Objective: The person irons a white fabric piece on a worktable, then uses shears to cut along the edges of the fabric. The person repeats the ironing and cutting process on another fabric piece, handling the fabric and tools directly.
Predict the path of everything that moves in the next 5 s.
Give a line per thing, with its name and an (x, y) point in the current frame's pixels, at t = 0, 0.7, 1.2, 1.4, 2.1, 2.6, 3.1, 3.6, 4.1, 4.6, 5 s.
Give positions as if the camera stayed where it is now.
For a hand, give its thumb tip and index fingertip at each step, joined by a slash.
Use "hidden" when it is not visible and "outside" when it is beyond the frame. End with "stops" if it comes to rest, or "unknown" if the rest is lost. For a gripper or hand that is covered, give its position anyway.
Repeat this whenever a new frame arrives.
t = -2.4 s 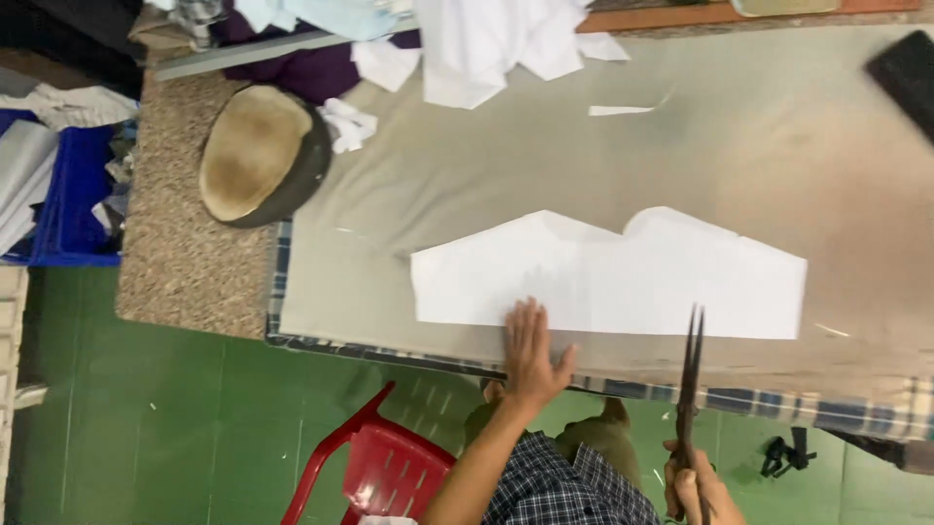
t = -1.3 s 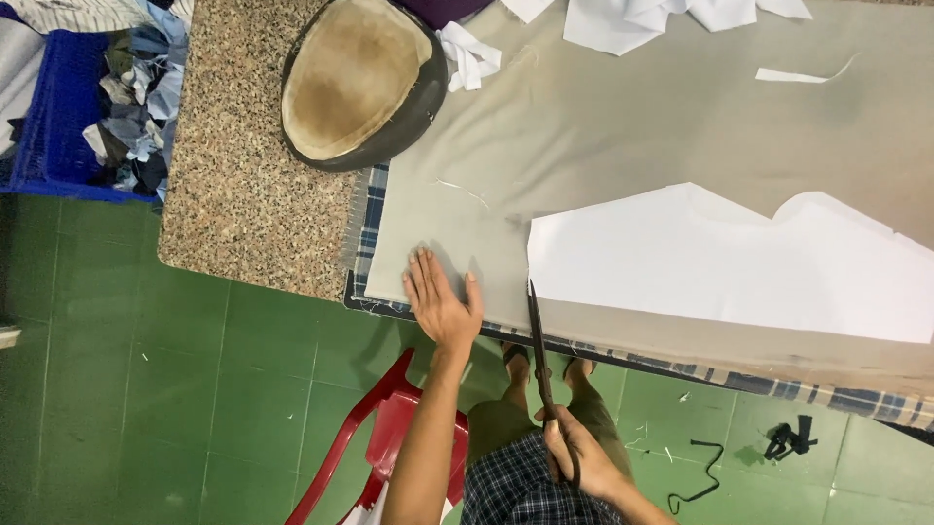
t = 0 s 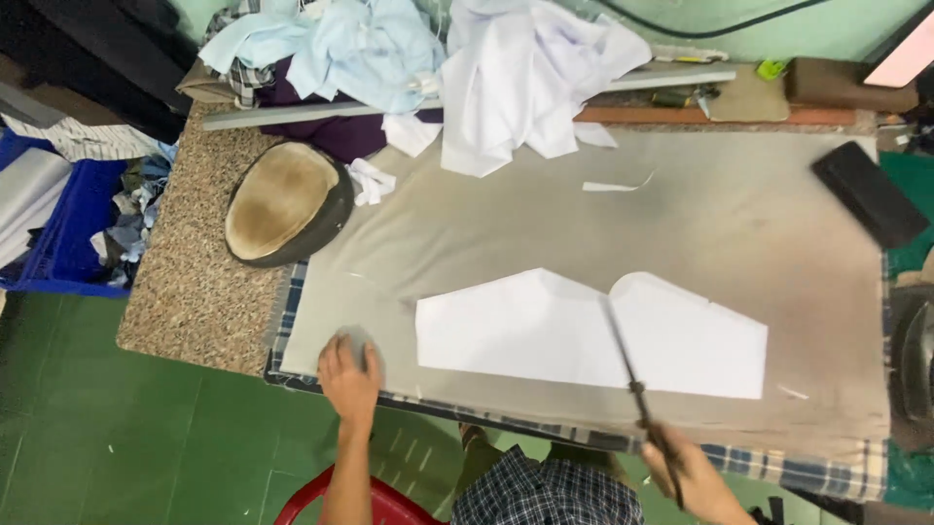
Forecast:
large dark metal shears: (639, 397) (791, 229) stops
steam iron: hidden outside outside outside outside (917, 343) (777, 325) (463, 345) (471, 309) (616, 314) (718, 330)
black rectangular block: (870, 194) (870, 194) (870, 194) (870, 194) (839, 197) (823, 288) (404, 333) (310, 323) stops
white cut fabric piece: (591, 335) (578, 339) (565, 333) (577, 331) (582, 338) stops
left hand: (366, 345)/(345, 336) (430, 343)/(421, 354) (421, 340)/(413, 346) (455, 317)/(423, 312) (846, 233)/(898, 204) (853, 314)/(889, 271) (431, 325)/(406, 299) (334, 307)/(301, 291) (439, 314)/(416, 284) (491, 318)/(463, 284) (489, 317)/(465, 284)
right hand: (639, 447)/(628, 431) (800, 276)/(801, 252) (745, 417)/(754, 396) outside outside (918, 324)/(931, 333) (760, 339)/(780, 313) (450, 346)/(463, 317) (447, 295)/(475, 297) (604, 288)/(628, 300) (716, 301)/(739, 321)

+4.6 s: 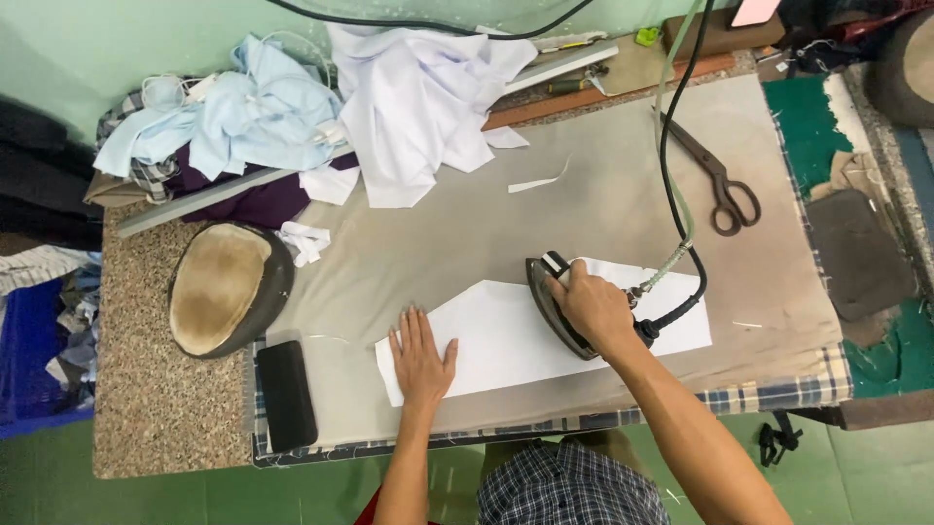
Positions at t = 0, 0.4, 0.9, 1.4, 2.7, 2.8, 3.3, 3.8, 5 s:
steam iron: (569, 303) (667, 290) (699, 298) (529, 356) (372, 378) (389, 375) (526, 329) (628, 311) (886, 250)
black rectangular block: (286, 395) (286, 395) (286, 395) (280, 392) (320, 514) (322, 470) (407, 343) (411, 342) (654, 256)
left hand: (457, 338)/(422, 313) (456, 338)/(424, 311) (454, 335)/(424, 309) (311, 394)/(268, 391) outside/(317, 505) (306, 476)/(290, 458) (427, 342)/(405, 321) (434, 342)/(407, 321) (668, 277)/(684, 246)
right hand: (550, 282)/(576, 286) (657, 264)/(684, 276) (690, 272)/(714, 266) (509, 353)/(533, 336) (340, 384)/(369, 357) (354, 377)/(384, 352) (504, 307)/(533, 312) (619, 278)/(643, 295) (903, 218)/(916, 230)

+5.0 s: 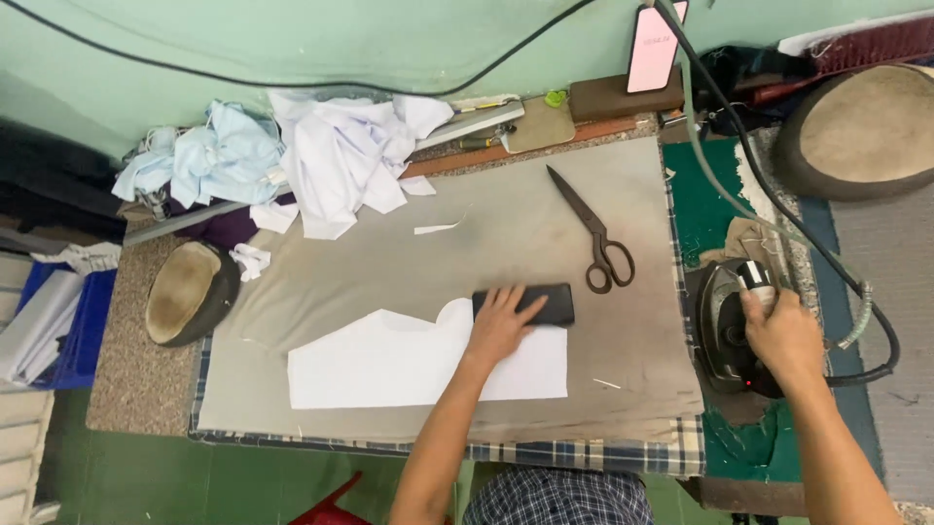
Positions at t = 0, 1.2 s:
white cut fabric piece: (426, 360) (311, 423)
left hand: (532, 326)/(544, 298) outside
right hand: (748, 294)/(775, 308) (334, 504)/(322, 487)

